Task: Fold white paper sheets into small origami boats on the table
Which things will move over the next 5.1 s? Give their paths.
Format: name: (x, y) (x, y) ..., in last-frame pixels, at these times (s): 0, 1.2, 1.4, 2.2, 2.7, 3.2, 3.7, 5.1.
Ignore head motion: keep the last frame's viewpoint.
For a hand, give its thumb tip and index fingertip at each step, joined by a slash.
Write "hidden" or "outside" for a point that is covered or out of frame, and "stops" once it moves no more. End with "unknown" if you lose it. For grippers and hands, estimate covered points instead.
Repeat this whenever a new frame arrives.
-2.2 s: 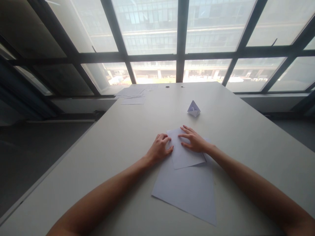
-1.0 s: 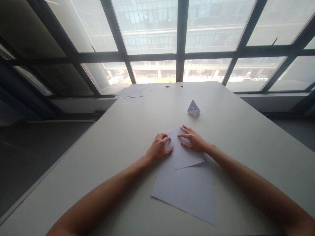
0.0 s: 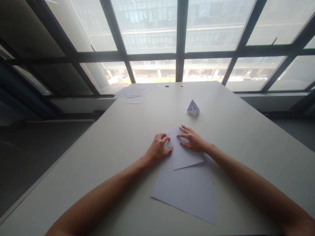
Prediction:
left hand: (171, 147)/(172, 140) (169, 145)/(169, 139) (169, 145)/(169, 139) (169, 144)/(169, 137) (168, 140)/(164, 135) (167, 135)/(160, 127) (168, 131)/(170, 130) (168, 132)/(169, 131)

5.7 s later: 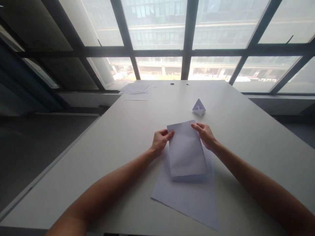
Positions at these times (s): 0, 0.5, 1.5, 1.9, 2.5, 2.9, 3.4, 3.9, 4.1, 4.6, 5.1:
folded white paper sheet: (186, 149) (186, 149) (182, 144) (177, 138) (175, 134) (176, 127) (179, 124) (178, 124) (178, 124) (178, 124) (187, 132)
left hand: (175, 132)/(175, 131) (175, 132)/(176, 132) (169, 129)/(169, 128) (165, 126)/(164, 125) (162, 125)/(161, 125) (164, 124)/(167, 125) (172, 131)/(173, 129) (171, 131)/(174, 131) (171, 131)/(173, 131) (171, 131)/(173, 130) (178, 136)/(180, 136)
right hand: (192, 125)/(191, 128) (196, 122)/(193, 126) (189, 133)/(187, 137) (188, 139)/(185, 138) (188, 142)/(185, 136) (189, 135)/(188, 131) (189, 134)/(190, 130) (189, 134)/(190, 130) (189, 134)/(189, 130) (193, 138)/(190, 140) (195, 126)/(192, 122)

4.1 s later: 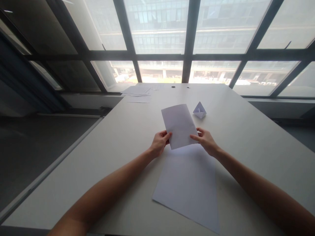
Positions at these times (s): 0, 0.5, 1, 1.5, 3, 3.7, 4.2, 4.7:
folded white paper sheet: (180, 126) (180, 126) (188, 134) (183, 146) (186, 152) (183, 151) (181, 148) (179, 146)
left hand: (173, 133)/(175, 132) (173, 132)/(174, 132) (179, 138)/(182, 137) (174, 132)/(177, 132) (178, 134)/(179, 137) (177, 133)/(177, 136) (173, 130)/(173, 133) (171, 129)/(171, 132)
right hand: (190, 135)/(190, 132) (194, 140)/(191, 141) (196, 128)/(193, 124) (190, 137)/(186, 132) (194, 127)/(191, 130) (192, 129)/(190, 133) (191, 132)/(188, 134) (188, 135)/(187, 131)

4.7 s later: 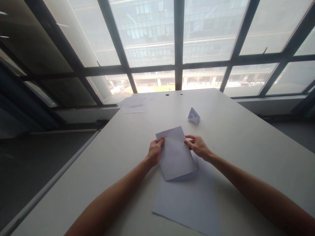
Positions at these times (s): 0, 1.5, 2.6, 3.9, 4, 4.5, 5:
folded white paper sheet: (175, 153) (167, 142) (179, 157) stops
left hand: (166, 137)/(167, 140) (154, 134)/(155, 135) (183, 156)/(182, 144) (180, 153)/(181, 142) (178, 152)/(180, 142) (174, 152)/(176, 143) (175, 153)/(175, 143)
right hand: (183, 141)/(182, 137) (182, 144)/(181, 142) (188, 142)/(186, 139) (182, 153)/(180, 142) (182, 153)/(180, 142) (181, 154)/(180, 142) (181, 154)/(178, 144)

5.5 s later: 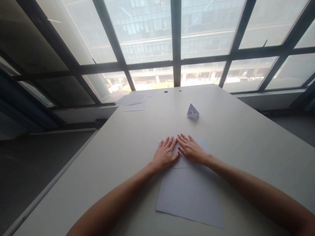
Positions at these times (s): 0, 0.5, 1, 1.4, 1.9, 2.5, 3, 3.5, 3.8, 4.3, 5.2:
folded white paper sheet: (181, 153) (181, 154) (181, 154) (180, 153) (180, 152) (179, 153) (176, 155) (177, 140) (180, 139) (181, 143) (180, 154)
flat white paper sheet: (188, 182) (188, 182) (188, 182) (188, 182) (188, 182) (188, 182) (195, 180) stops
left hand: (178, 153)/(176, 140) (174, 151)/(169, 139) (177, 151)/(174, 139) (177, 151)/(173, 139) (179, 152)/(175, 140) (159, 146)/(155, 139) (170, 145)/(169, 141) (168, 132)/(165, 135) (170, 137)/(171, 137) (171, 142)/(172, 146) (171, 145)/(175, 153)
right hand: (179, 147)/(176, 137) (179, 149)/(177, 139) (184, 147)/(182, 137) (181, 147)/(181, 137) (185, 143)/(189, 134) (179, 149)/(179, 138) (182, 143)/(179, 134) (192, 129)/(195, 124) (188, 135)/(186, 135) (190, 141)/(185, 136) (188, 144)/(184, 144)

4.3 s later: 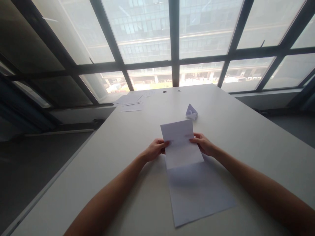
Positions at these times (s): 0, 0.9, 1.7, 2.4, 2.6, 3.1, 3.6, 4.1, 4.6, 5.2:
folded white paper sheet: (180, 144) (179, 155) (177, 138) (177, 138) (177, 138) (173, 137) (172, 136) (173, 136) (177, 131) (178, 131)
left hand: (170, 143)/(171, 147) (170, 146)/(175, 154) (178, 141)/(177, 140) (179, 142)/(177, 141) (178, 142)/(177, 140) (175, 139)/(174, 139) (174, 139)/(173, 139) (174, 139)/(173, 138) (174, 141)/(176, 143) (173, 143)/(175, 146)
right hand: (190, 142)/(185, 136) (187, 145)/(183, 145) (182, 140)/(183, 145) (183, 139)/(184, 143) (183, 139)/(183, 142) (180, 146)/(180, 149) (179, 148)/(179, 148) (180, 148)/(178, 147) (183, 142)/(182, 143) (184, 141)/(183, 142)

